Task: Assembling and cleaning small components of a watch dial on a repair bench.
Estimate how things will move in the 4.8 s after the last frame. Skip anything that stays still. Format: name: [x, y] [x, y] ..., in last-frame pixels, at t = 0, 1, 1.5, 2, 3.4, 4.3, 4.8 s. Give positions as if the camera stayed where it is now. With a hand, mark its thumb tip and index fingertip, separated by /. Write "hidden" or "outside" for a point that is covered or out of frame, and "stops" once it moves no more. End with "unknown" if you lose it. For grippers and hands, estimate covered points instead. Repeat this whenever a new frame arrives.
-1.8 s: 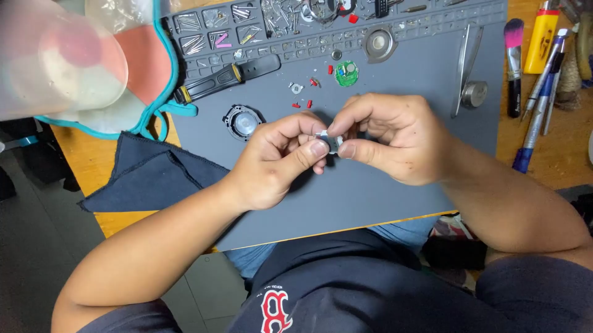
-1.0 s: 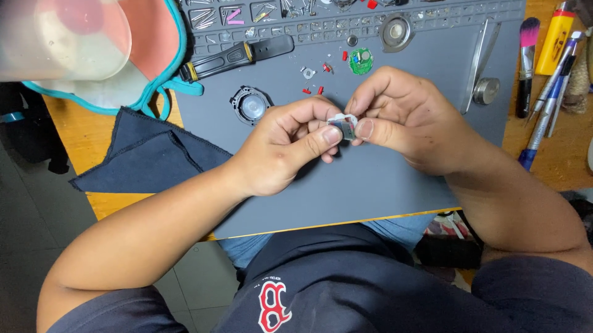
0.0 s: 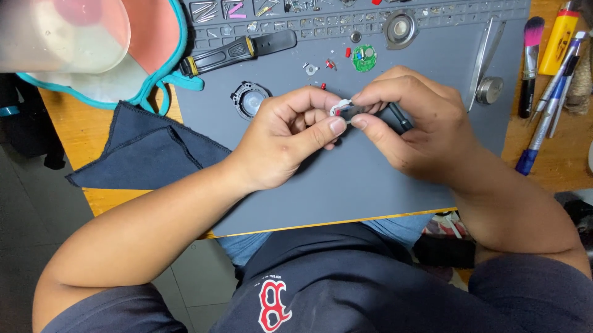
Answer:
white plastic module frame: [342, 109] [346, 110] [343, 109] [345, 107] [345, 112] [356, 74] [351, 68]
small dark LCD glass: [350, 112] [402, 55] [397, 57] [391, 60] [391, 60] hidden hidden
red, blue and green filter sheet: [338, 112] [346, 111] [343, 109] [349, 109] [400, 54] [380, 64] [380, 64]
left hand: [340, 126]/[345, 114] [336, 122]/[344, 112] [336, 120]/[340, 114] [338, 124]/[346, 113] [338, 124]/[347, 117] [327, 187]/[327, 193] [281, 128]/[287, 114]
right hand: [352, 116]/[359, 100] [416, 51]/[426, 48] [400, 56]/[405, 37] [351, 116]/[354, 95] [415, 46]/[412, 44] [367, 69]/[365, 62] [375, 69]/[377, 55]

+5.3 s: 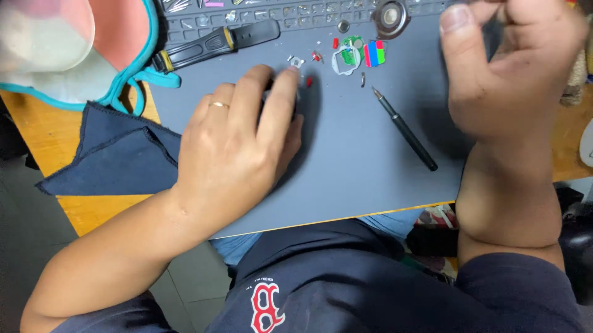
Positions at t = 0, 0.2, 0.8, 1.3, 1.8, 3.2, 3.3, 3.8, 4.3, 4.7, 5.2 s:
black round watch case: [271, 107] [285, 110] [330, 121] [359, 89] [344, 108] [334, 125] [322, 134] [338, 125] [327, 113] [328, 125] hidden
dark blue cleaning cloth: [119, 155] [119, 155] [119, 155] [119, 155] [119, 155] [129, 213] [223, 243] [329, 182] [317, 163] [332, 160] [325, 153]
left hand: [289, 105]/[290, 70] [314, 130]/[336, 100] [331, 143]/[335, 112] [137, 166]/[131, 167] [34, 186]/outside [117, 247]/[118, 249] [191, 277]/[201, 275] [323, 142]/[333, 143] [284, 126]/[296, 139] [317, 154]/[316, 154] [294, 125]/[307, 138]
right hand: [461, 4]/[474, 40] [388, 69]/[390, 57] [346, 135]/[347, 120] [376, 109]/[376, 89] [354, 127]/[355, 112] [348, 152]/[352, 136] [338, 164]/[343, 143] [359, 147]/[348, 129] [335, 208]/[349, 105] [372, 137]/[356, 111] [344, 147]/[342, 109]

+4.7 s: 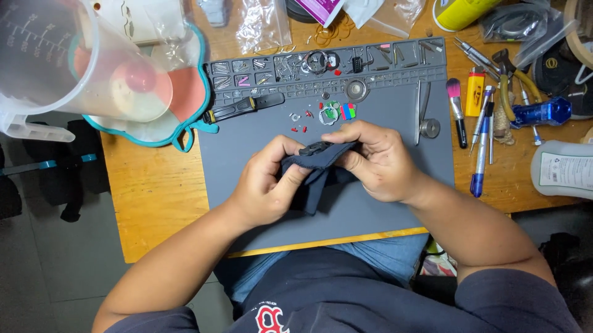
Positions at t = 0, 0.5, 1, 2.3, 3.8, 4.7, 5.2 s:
black round watch case: [316, 149] hidden hidden hidden [421, 60] [437, 91] [419, 82]
dark blue cleaning cloth: [320, 171] [315, 168] [295, 158] [353, 121] [398, 113] [408, 137] [400, 131]
left hand: [307, 160]/[307, 161] [294, 145]/[303, 154] [266, 136]/[282, 141] [328, 96]/[334, 101] [394, 107]/[393, 86] [410, 131]/[406, 110] [399, 121]/[395, 106]
right hand: [341, 152]/[331, 138] [325, 159]/[323, 137] [303, 140]/[298, 129] [367, 106]/[364, 74] [456, 94]/[452, 40] [451, 118]/[440, 64] [446, 113]/[426, 72]

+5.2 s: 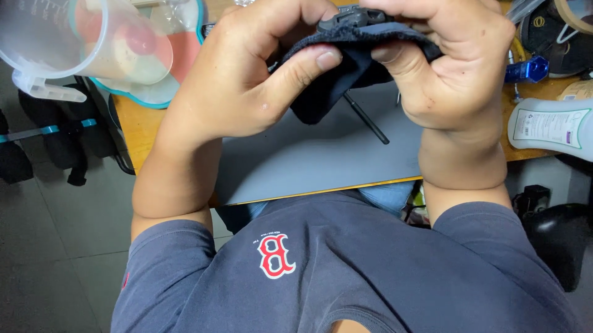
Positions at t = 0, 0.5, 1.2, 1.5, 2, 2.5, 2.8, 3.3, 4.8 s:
black round watch case: [354, 19] [350, 29] [358, 25] [362, 31] [369, 41] [377, 52] [378, 48] hidden hidden
dark blue cleaning cloth: [350, 67] [347, 77] [355, 70] [348, 59] [359, 61] [363, 85] [371, 64] [356, 47] [366, 55]
left hand: [336, 51]/[336, 41] [337, 61]/[333, 47] [329, 55]/[344, 31] [331, 40]/[333, 40] [344, 58]/[294, 74] [323, 56]/[356, 36] [345, 73]/[359, 27] [349, 57]/[336, 61] [359, 74]/[358, 11]
right hand: [373, 45]/[369, 12] [383, 31]/[363, 6] [405, 10]/[371, 1] [380, 40]/[367, 9] [398, 22]/[373, 3] [369, 75]/[371, 26] [395, 50]/[371, 8] [377, 56]/[368, 26] [381, 59]/[389, 12]

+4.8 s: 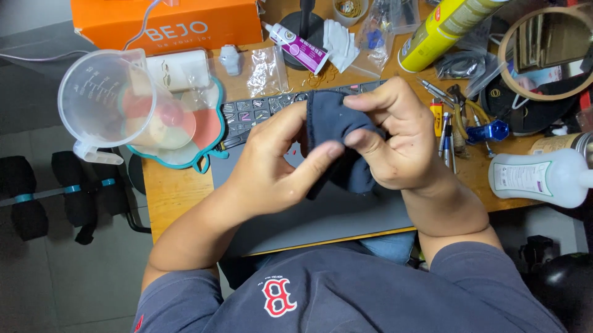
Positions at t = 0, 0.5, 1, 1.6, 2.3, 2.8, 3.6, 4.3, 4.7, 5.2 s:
black round watch case: hidden hidden hidden [330, 138] [326, 131] [323, 126] [328, 134] [332, 131] [331, 130] [343, 141]
dark blue cleaning cloth: [341, 134] [349, 144] [337, 148] [357, 139] [335, 153] [329, 165] [342, 163] [354, 146] [346, 150] [363, 144]
left hand: [336, 147]/[332, 108] [341, 154]/[333, 118] [320, 146]/[329, 130] [340, 160]/[343, 102] [330, 154]/[337, 109] [318, 145]/[331, 105] [314, 148]/[335, 105] [325, 161]/[337, 100] [321, 155]/[332, 99] [344, 169]/[349, 118]
right hand: [352, 136]/[355, 106] [364, 130]/[360, 109] [355, 149]/[360, 124] [375, 114]/[362, 97] [353, 144]/[337, 132] [350, 162]/[342, 147] [354, 136]/[353, 140] [355, 137]/[360, 133] [350, 138]/[353, 131] [363, 133]/[372, 127]

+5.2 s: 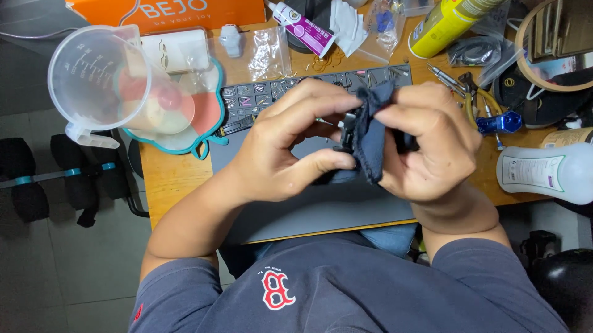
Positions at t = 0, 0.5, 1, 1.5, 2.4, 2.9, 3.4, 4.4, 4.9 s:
black round watch case: [349, 130] [339, 118] [330, 107] [345, 138] [317, 109] [287, 128] [281, 127] [288, 125] [276, 117]
dark blue cleaning cloth: [371, 134] [343, 147] [341, 132] [354, 140] [332, 130] [390, 176] [423, 182] [429, 180] [429, 180]
pink-bristled brush: [428, 113] [428, 113] [428, 113] [428, 113] [428, 113] [428, 113] [428, 113] [426, 118] [437, 104]
left hand: [350, 161]/[357, 104] [338, 150]/[349, 98] [328, 129]/[341, 81] [345, 159]/[353, 124] [304, 119]/[330, 85] [271, 112]/[305, 115] [265, 112]/[300, 118] [273, 121]/[292, 111] [259, 117]/[273, 98]
right hand: [372, 121]/[382, 115] [358, 163]/[350, 135] [358, 141]/[351, 120] [374, 143]/[364, 119] [363, 139]/[342, 127] [399, 139]/[377, 159] [422, 136]/[424, 132] [432, 119]/[445, 140] [440, 101]/[446, 101]

